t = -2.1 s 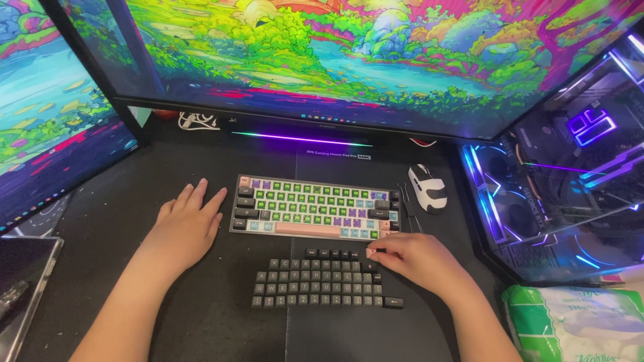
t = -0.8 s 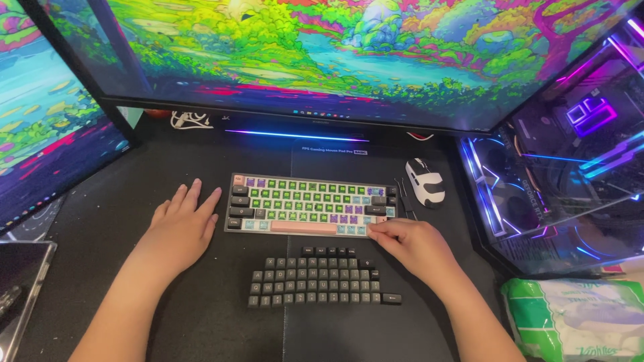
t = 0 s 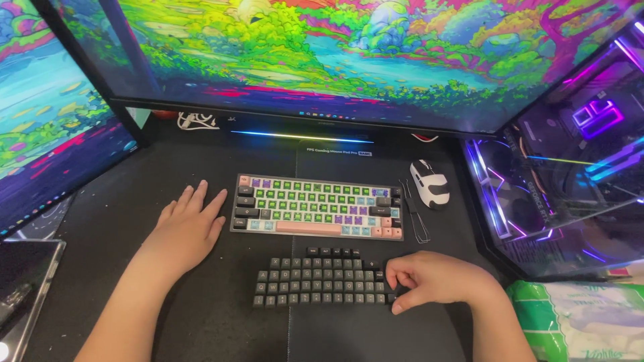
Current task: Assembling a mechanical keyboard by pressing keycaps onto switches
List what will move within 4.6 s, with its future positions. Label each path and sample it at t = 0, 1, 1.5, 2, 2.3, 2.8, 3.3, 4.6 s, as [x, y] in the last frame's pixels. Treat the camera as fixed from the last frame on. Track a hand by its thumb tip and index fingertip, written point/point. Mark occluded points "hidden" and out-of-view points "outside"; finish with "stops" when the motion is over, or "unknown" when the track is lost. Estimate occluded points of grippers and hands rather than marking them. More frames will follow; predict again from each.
wide black backspace keycap: [395, 298] [382, 189] stops
grey keycap: [263, 276] [263, 276] [263, 276] [263, 276] [263, 276] [263, 276] [263, 276] [258, 197]
left hand: [221, 220]/[222, 191] [221, 221]/[222, 195] [221, 220]/[223, 195] [221, 220]/[223, 195] [221, 221]/[221, 196] [221, 219]/[221, 190] [225, 208]/[224, 204] [252, 204]/[258, 197]
right hand: [395, 313]/[402, 294] [385, 195]/[385, 185] [383, 195]/[381, 185] [389, 183]/[384, 172] [386, 185]/[386, 176] [389, 186]/[390, 174] [382, 251]/[391, 258] [389, 247]/[395, 263]

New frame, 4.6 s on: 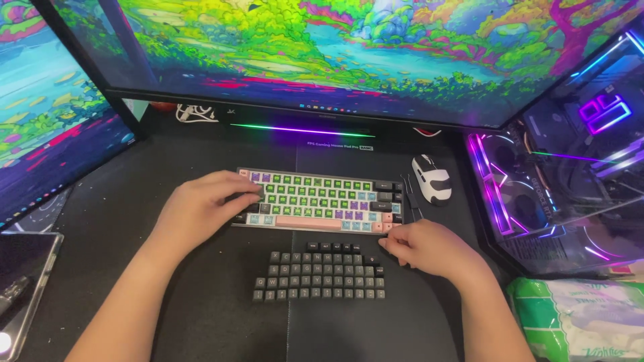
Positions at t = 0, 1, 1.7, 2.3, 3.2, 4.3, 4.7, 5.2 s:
black shift keycap: [372, 260] [372, 260] [372, 260] [375, 259] [376, 212] stops
left hand: [252, 200]/[258, 193] [256, 213]/[258, 208] [212, 204]/[207, 192] [219, 218]/[219, 190] [219, 219]/[216, 190] [219, 219]/[216, 190] [217, 222]/[214, 196] [223, 217]/[218, 196]
right hand: [391, 244]/[397, 260] [387, 244]/[394, 260] [382, 253]/[388, 262] [382, 261]/[379, 258] [385, 222]/[377, 211] [382, 228]/[377, 227] [385, 288]/[400, 275] [393, 301]/[412, 282]

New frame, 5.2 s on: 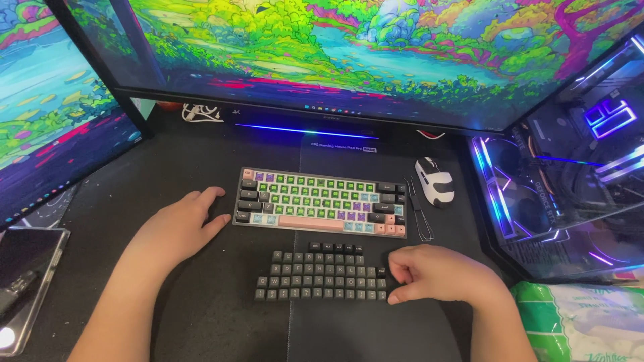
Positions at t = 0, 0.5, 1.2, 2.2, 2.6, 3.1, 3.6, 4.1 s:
grey keycap: [381, 296] [381, 297] [403, 231] [371, 186] stops
grey keycap: [262, 282] [262, 282] [262, 282] [262, 282] [262, 282] [262, 282] [261, 277] [265, 223]
left hand: [225, 216]/[221, 196] [224, 219]/[220, 194] [226, 215]/[221, 196] [221, 221]/[220, 193] [225, 217]/[221, 195] [245, 273]/[248, 264] [256, 281]/[259, 275] [262, 235]/[267, 228]
right hand: [393, 303]/[413, 285] [383, 309]/[383, 299] [406, 242]/[404, 228] [371, 193]/[371, 185] [376, 194]/[371, 179] [412, 222]/[421, 239] [411, 222]/[415, 239] [409, 219]/[407, 232]

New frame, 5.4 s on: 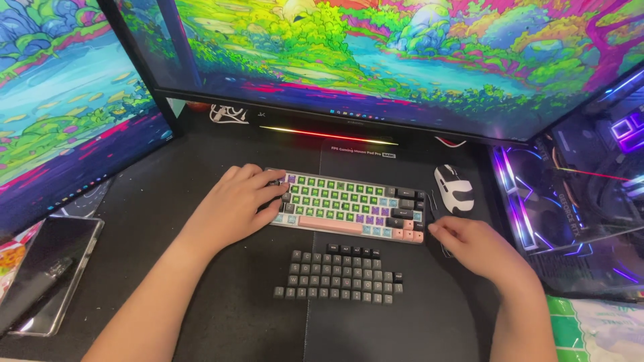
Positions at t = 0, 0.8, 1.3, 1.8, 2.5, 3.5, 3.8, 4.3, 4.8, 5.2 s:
small black keycap: [399, 277] [401, 270] [426, 234] [418, 214] hidden [418, 214] stops
grey keycap: [399, 288] [399, 288] [399, 288] [399, 288] [399, 288] [398, 286] [402, 219] [396, 200] stops
left hand: [281, 201]/[285, 192] [239, 198]/[233, 177] [238, 201]/[232, 179] [238, 202]/[232, 179] [238, 202]/[232, 178] [241, 202]/[234, 175] [241, 201]/[235, 179] [243, 204]/[236, 181] [241, 204]/[236, 180] [270, 263]/[269, 261]
right hand: [438, 233]/[433, 239] [410, 275]/[405, 271] [436, 243]/[428, 229] [426, 224]/[419, 217] [426, 224]/[416, 219] [403, 294]/[398, 287] [403, 225]/[402, 214] [399, 207]/[400, 201] [402, 217]/[398, 210] [435, 224]/[432, 229]

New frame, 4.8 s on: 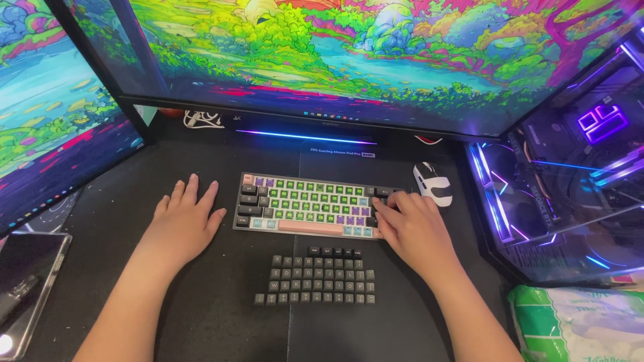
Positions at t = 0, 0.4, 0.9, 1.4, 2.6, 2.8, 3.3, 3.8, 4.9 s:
grey keycap: [260, 299] [260, 299] [260, 297] [266, 222] [259, 181] stops
grey keycap: [369, 275] [369, 275] [369, 275] [369, 275] [369, 275] [369, 275] [371, 274] [369, 255] [366, 208]
left hand: [219, 212]/[214, 187] [248, 271]/[248, 270] [255, 312]/[257, 292] [255, 233]/[259, 222] [252, 191]/[257, 177] [228, 200]/[229, 177] [227, 207]/[226, 185] stops
right hand: [382, 218]/[378, 210] [415, 223]/[413, 227] [411, 229]/[410, 241] [409, 228]/[408, 235] [412, 227]/[411, 229] [413, 222]/[405, 222] [379, 276]/[377, 269] [372, 261]/[370, 253] [376, 217]/[365, 206]

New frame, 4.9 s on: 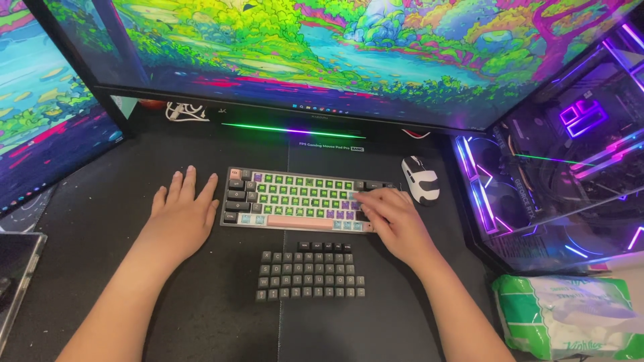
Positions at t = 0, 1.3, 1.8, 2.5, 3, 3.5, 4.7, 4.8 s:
grey keycap: [265, 269] [265, 269] [265, 269] [261, 268] [243, 259] [260, 193] stops
left hand: [213, 203]/[212, 180] [213, 204]/[211, 181] [219, 195]/[222, 186] [255, 274]/[261, 272] [237, 267]/[244, 260] [256, 199]/[262, 193] [249, 283]/[245, 280] [248, 293]/[248, 295]
right hand: [366, 210]/[355, 199] [364, 217]/[355, 205] [412, 197]/[406, 190] [405, 205]/[399, 208] [403, 207]/[398, 209] [400, 209]/[397, 209] [399, 209]/[395, 209] [396, 208]/[394, 214]

